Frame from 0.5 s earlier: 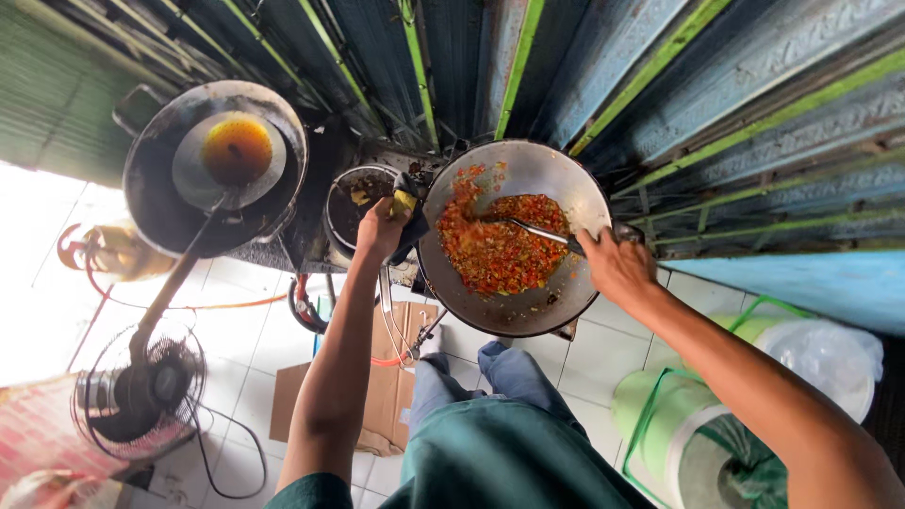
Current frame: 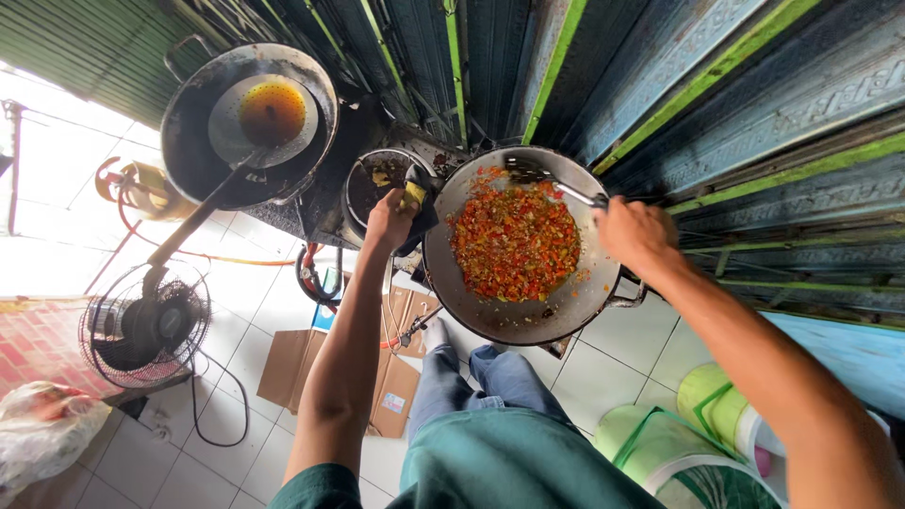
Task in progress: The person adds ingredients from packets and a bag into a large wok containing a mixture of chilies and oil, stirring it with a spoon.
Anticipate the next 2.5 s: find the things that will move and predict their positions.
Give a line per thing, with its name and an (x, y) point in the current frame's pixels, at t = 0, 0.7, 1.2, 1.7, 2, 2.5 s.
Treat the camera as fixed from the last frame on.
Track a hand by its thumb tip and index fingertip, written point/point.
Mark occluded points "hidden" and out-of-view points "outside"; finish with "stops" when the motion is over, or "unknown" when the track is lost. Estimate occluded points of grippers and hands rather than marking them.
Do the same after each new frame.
metal cooking spoon with black handle: (568, 189) (583, 174) (539, 231) (546, 253) (530, 273) (522, 260)
right hand: (597, 211)/(616, 222) (620, 198)/(644, 200) (599, 247)/(594, 225) (559, 269)/(576, 283) (577, 324)/(578, 296) (543, 277)/(557, 296)

